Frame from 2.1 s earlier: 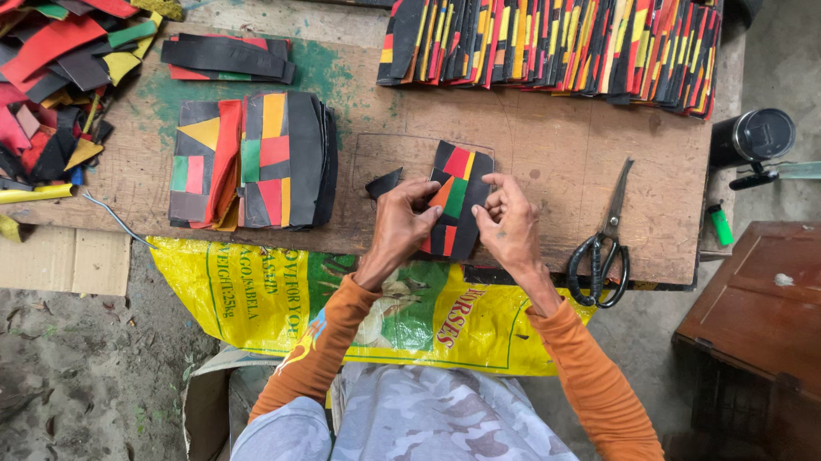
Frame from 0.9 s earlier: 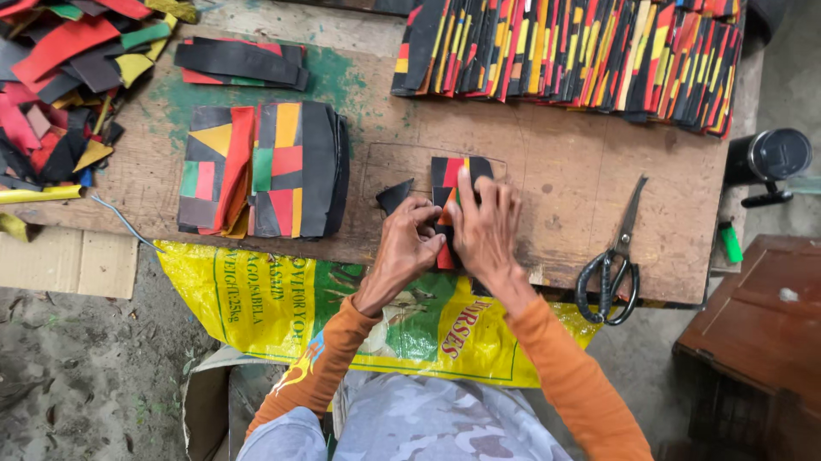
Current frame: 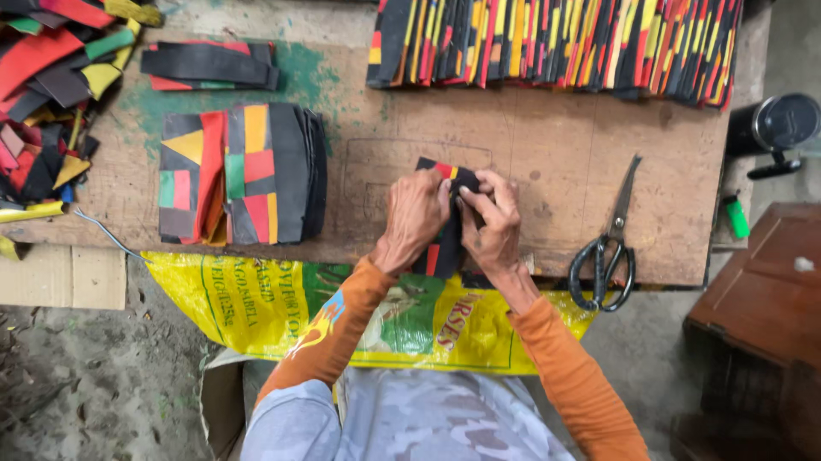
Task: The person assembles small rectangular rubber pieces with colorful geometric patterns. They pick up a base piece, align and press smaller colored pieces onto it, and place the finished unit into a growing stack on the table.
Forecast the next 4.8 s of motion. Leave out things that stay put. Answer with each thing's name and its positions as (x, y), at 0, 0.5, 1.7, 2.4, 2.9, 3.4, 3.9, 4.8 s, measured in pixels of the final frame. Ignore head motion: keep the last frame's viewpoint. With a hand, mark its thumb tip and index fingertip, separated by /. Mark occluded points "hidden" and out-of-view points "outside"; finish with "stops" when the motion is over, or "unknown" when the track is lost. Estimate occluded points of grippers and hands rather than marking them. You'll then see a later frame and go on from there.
patchwork rubber panel with orange triangle: (446, 218) (449, 220) (442, 225) (435, 216) (435, 231) (445, 185) (451, 184) (444, 196)
left hand: (450, 183)/(441, 189) (451, 185)/(441, 191) (429, 158)/(422, 155) (402, 215)/(394, 221) (399, 272)/(391, 276) (425, 221)/(415, 228) stops
right hand: (463, 205)/(467, 193) (465, 209)/(467, 199) (467, 205)/(459, 189) (453, 214)/(454, 196) (467, 233)/(472, 207) (457, 234)/(459, 217) stops

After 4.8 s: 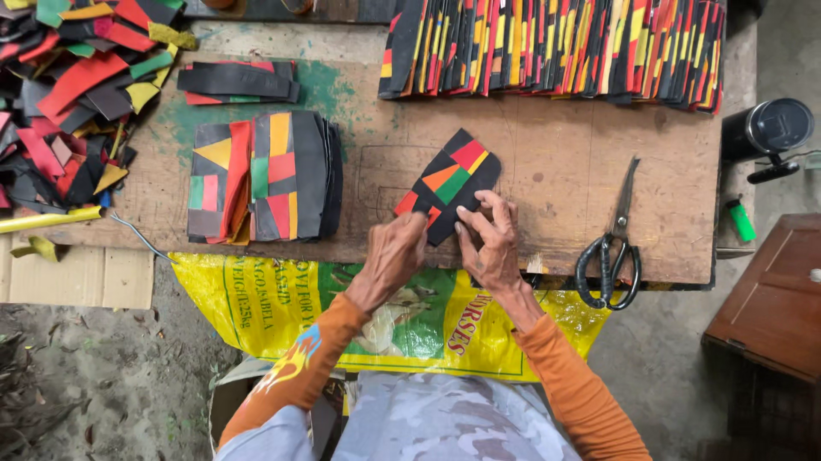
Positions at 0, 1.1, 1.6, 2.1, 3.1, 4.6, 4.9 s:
patchwork rubber panel with orange triangle: (448, 184) (454, 175) (455, 181) (453, 187) (257, 164) stops
small black triangular rubber scrap: hidden hidden hidden (397, 167) hidden (360, 218) (360, 218)
patchwork rubber panel with brown edge patch: hidden hidden hidden hidden hidden outside (438, 144)
left hand: (429, 211)/(422, 213) (433, 205)/(422, 214) (433, 199)/(426, 203) (403, 150)/(390, 160) (260, 151)/(258, 164) outside (421, 201)/(431, 175)
right hand: (461, 222)/(460, 205) (460, 227)/(459, 209) (461, 227)/(461, 211) (406, 252)/(411, 217) (482, 219)/(483, 197) (444, 80)/(423, 58) (484, 68)/(475, 45)

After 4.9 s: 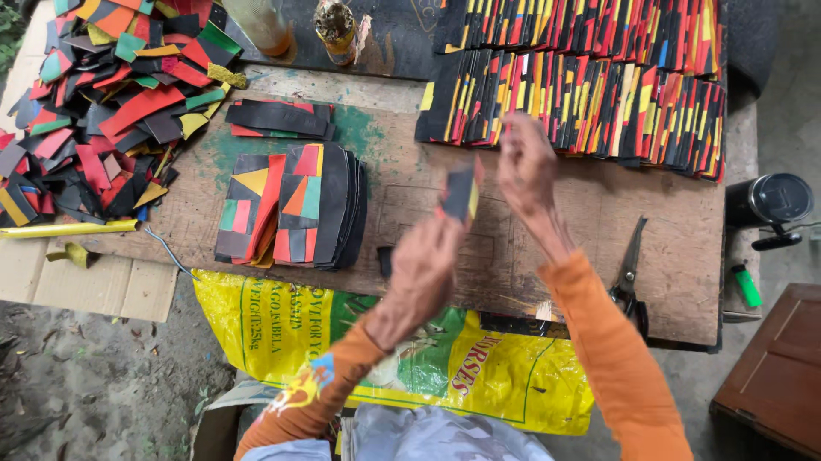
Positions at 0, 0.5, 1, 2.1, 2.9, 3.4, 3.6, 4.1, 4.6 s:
patchwork rubber panel with brown edge patch: (464, 199) (471, 236) (473, 228) (455, 224) (470, 217) stops
long black rubber strip: (457, 195) (486, 234) (569, 205) (525, 230) (511, 219) stops
left hand: (445, 248)/(457, 225) (467, 287)/(471, 258) (454, 269)/(467, 246) (459, 250)/(455, 215) (469, 258)/(473, 219) (473, 265)/(475, 217) (475, 271)/(475, 216) stops
right hand: (506, 140)/(499, 121) (485, 267)/(490, 247) (574, 236)/(571, 227) (518, 266)/(521, 236) (503, 264)/(507, 233) stops

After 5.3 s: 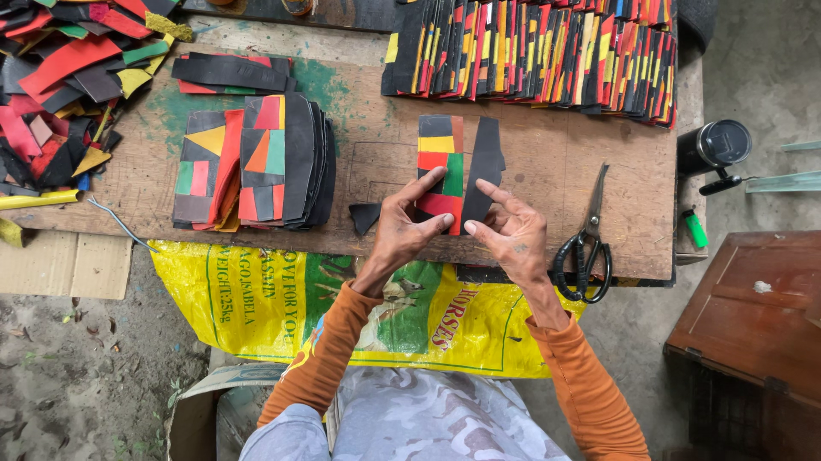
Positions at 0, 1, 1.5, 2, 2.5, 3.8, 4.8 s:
patchwork rubber panel with brown edge patch: (440, 175) (441, 178) (444, 179) (441, 188) (438, 192) (441, 204) (437, 223)
long black rubber strip: (484, 174) (485, 177) (485, 178) (483, 186) (477, 191) (478, 207) (471, 225)
left hand: (452, 219)/(442, 169) (454, 208)/(445, 176) (454, 210)/(447, 176) (454, 216)/(453, 175) (452, 211)/(449, 181) stops

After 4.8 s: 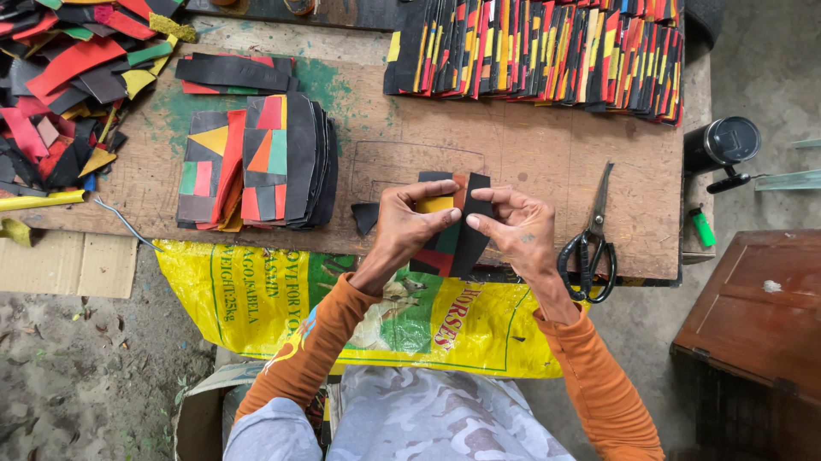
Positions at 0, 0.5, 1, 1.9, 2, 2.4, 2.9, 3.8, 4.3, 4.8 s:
small black triangular rubber scrap: (366, 216) (366, 216) (366, 216) (366, 216) (366, 216) (366, 216) (366, 216) (366, 216) (366, 216) (385, 214)
patchwork rubber panel with brown edge patch: (439, 223) (442, 232) (438, 232) (437, 242) (437, 241) (438, 242) (436, 239) (431, 221) (435, 204) (457, 204)
long black rubber strip: (473, 224) (477, 232) (471, 232) (472, 243) (471, 242) (472, 242) (467, 241) (469, 217) (470, 202) (489, 199)
left hand: (459, 211)/(454, 185) (458, 214)/(455, 184) (456, 212)/(454, 185) (448, 203)/(448, 188) (448, 202)/(448, 189) (447, 203)/(448, 190) (451, 206)/(446, 188) (446, 210)/(439, 188) (452, 223)/(441, 195) (390, 221)/(379, 192)
right hand: (472, 218)/(475, 192) (472, 219)/(476, 191) (469, 218)/(473, 194) (474, 205)/(472, 189) (472, 206)/(471, 190) (469, 206)/(470, 193) (467, 207)/(471, 190) (469, 216)/(465, 214) (468, 219)/(467, 211) (489, 221)/(497, 190)

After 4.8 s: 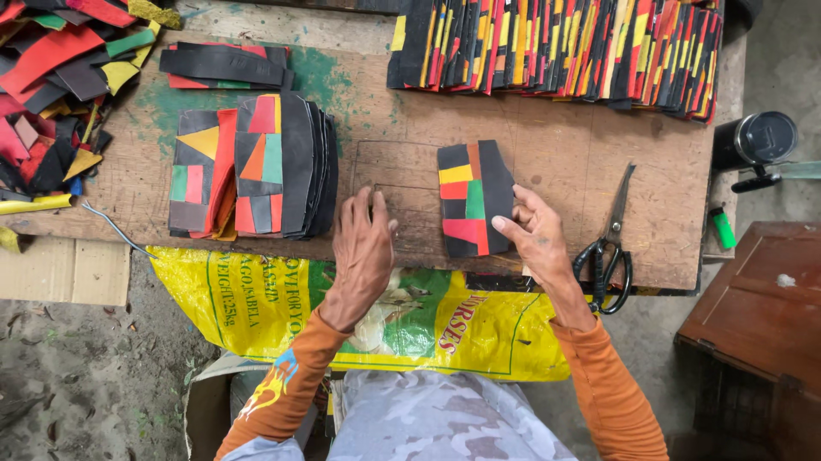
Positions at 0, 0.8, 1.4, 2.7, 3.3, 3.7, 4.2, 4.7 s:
small black triangular rubber scrap: (384, 217) (417, 212) hidden hidden hidden hidden hidden (395, 201)
patchwork rubber panel with brown edge patch: (463, 200) (460, 203) (461, 201) (455, 205) (463, 200) (456, 209) (453, 197) (435, 191)
long black rubber strip: (498, 196) (469, 175) (468, 175) (461, 175) (473, 172) (464, 181) (459, 169) (463, 196)
left hand: (392, 223)/(379, 193) (432, 210)/(426, 209) (444, 200)/(438, 208) (438, 198)/(430, 211) (425, 197)/(414, 210) (426, 205)/(413, 218) (430, 230)/(419, 236) (412, 193)/(406, 197)
right hand: (496, 221)/(507, 184) (467, 204)/(468, 195) (461, 198)/(466, 191) (456, 196)/(461, 192) (450, 203)/(452, 191) (445, 201)/(445, 192) (455, 191)/(458, 162) (470, 198)/(485, 166)

